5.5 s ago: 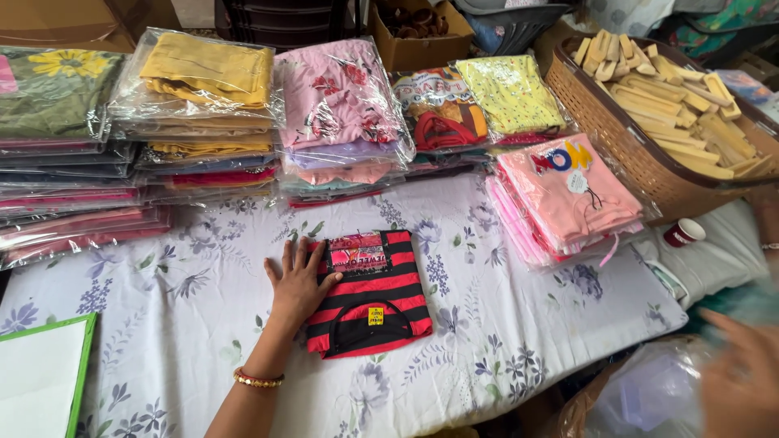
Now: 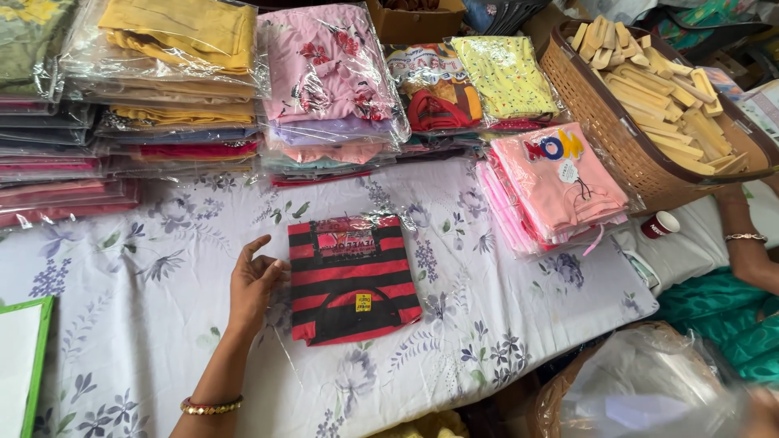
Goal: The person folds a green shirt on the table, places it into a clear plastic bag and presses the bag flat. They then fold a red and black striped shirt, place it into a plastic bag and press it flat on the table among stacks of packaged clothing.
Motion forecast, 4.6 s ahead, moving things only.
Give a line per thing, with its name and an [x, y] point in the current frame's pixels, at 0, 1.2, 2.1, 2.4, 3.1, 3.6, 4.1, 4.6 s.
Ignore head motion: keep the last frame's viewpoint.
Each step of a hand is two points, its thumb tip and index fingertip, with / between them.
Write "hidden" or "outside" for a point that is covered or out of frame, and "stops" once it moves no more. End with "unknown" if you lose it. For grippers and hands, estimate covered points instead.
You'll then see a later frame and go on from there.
clear plastic bag: [347, 286] [367, 278] [369, 285] [375, 284] [348, 293] [352, 283] [213, 278] [320, 230]
clear plastic bag: hidden hidden hidden hidden [424, 242] [423, 243] [399, 248] [493, 248]
left hand: [279, 263]/[270, 239] [324, 274]/[312, 244] [313, 290]/[304, 272] [328, 274]/[322, 264] [257, 283]/[242, 249] [276, 272]/[247, 242] [158, 267]/[147, 248] [418, 283]/[436, 261]

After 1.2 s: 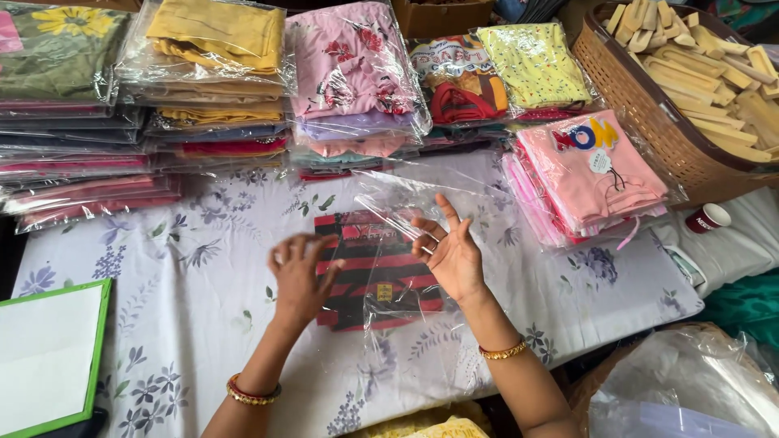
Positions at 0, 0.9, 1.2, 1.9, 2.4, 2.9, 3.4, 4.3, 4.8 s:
clear plastic bag: [383, 268] [387, 276] [393, 274] [366, 282] [371, 274] [238, 262] [337, 218] [403, 252] [398, 256]
clear plastic bag: hidden hidden hidden [444, 235] [442, 236] [418, 240] [515, 242] hidden hidden
left hand: [343, 263]/[331, 234] [332, 278]/[325, 260] [347, 263]/[342, 253] [280, 269]/[266, 237] [298, 260]/[272, 230] [188, 250]/[179, 233] [432, 274]/[450, 252] [404, 293]/[412, 250] [365, 264]/[368, 260]
right hand: [477, 220]/[441, 194] [454, 256]/[461, 225] [457, 265]/[475, 221] [518, 242]/[521, 230] [497, 255]/[498, 234] [474, 278]/[472, 250] [493, 319]/[485, 264] unknown

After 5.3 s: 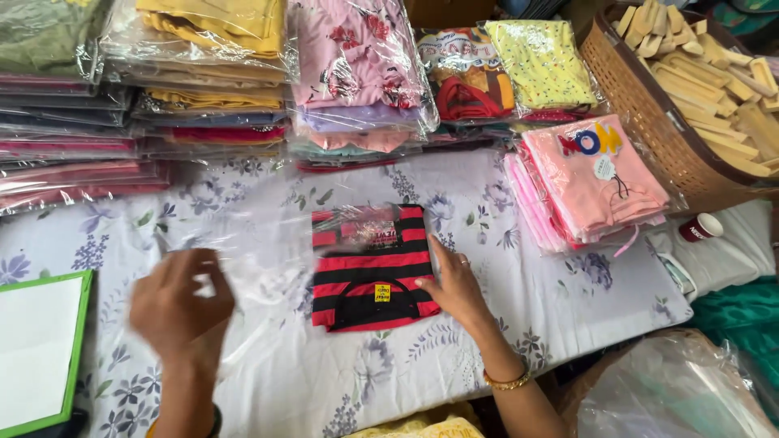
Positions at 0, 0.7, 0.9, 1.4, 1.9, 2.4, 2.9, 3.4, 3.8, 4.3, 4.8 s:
red and black striped shirt: [374, 266] [375, 270] [394, 269] [439, 264] [458, 258] [400, 308] [402, 292] [367, 270] [368, 270] [380, 266] [386, 263]
clear plastic bag: [274, 268] [287, 256] [283, 261] [291, 260] [301, 270] [320, 268] [335, 248] [350, 254] [364, 264] [367, 266] [370, 267]
left hand: [205, 263]/[214, 266] [286, 283]/[284, 282] [289, 278]/[287, 279] [292, 286]/[291, 283] [308, 303]/[314, 293] [382, 281]/[382, 270] [409, 305]/[411, 301] [417, 317]/[424, 311] [438, 341]/[444, 329] [433, 351]/[452, 335] [435, 351]/[452, 337]
right hand: [420, 281]/[435, 234] [409, 279]/[425, 232] [437, 275]/[437, 231] [424, 304]/[425, 263] [475, 280]/[471, 253] [443, 342]/[430, 310] [400, 342]/[387, 332] [391, 299]/[387, 283] [391, 302]/[398, 260] [397, 312]/[387, 286] [397, 306]/[389, 262]

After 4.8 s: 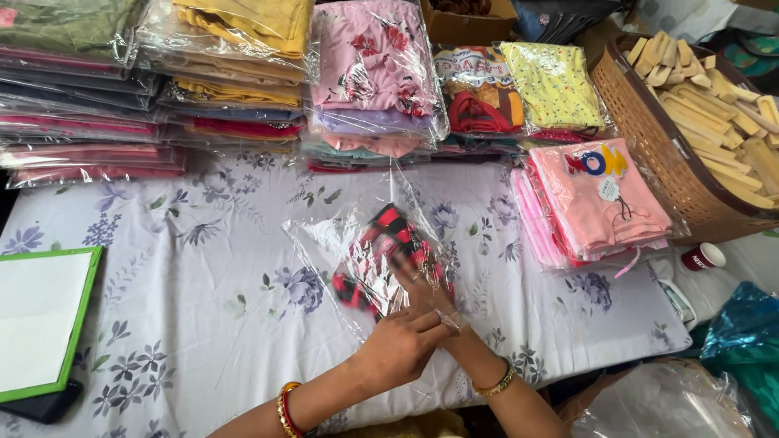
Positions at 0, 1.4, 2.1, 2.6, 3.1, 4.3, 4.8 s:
red and black striped shirt: [387, 263] [387, 261] [368, 260] [365, 256] [367, 256] [362, 252] [364, 250]
clear plastic bag: [375, 262] [395, 269] [389, 273] [385, 271] [398, 279] [370, 302] [368, 293]
left hand: [432, 348]/[450, 335] [431, 346]/[439, 337] [427, 350]/[438, 343] [426, 352]/[437, 346] [425, 350]/[436, 342] [297, 300]/[294, 254] [310, 314]/[307, 273]
right hand: [396, 305]/[391, 261] [432, 296]/[423, 262] [359, 298]/[349, 254] [347, 282]/[339, 240] [391, 294]/[385, 254] [430, 304]/[436, 269] [434, 303]/[436, 263]

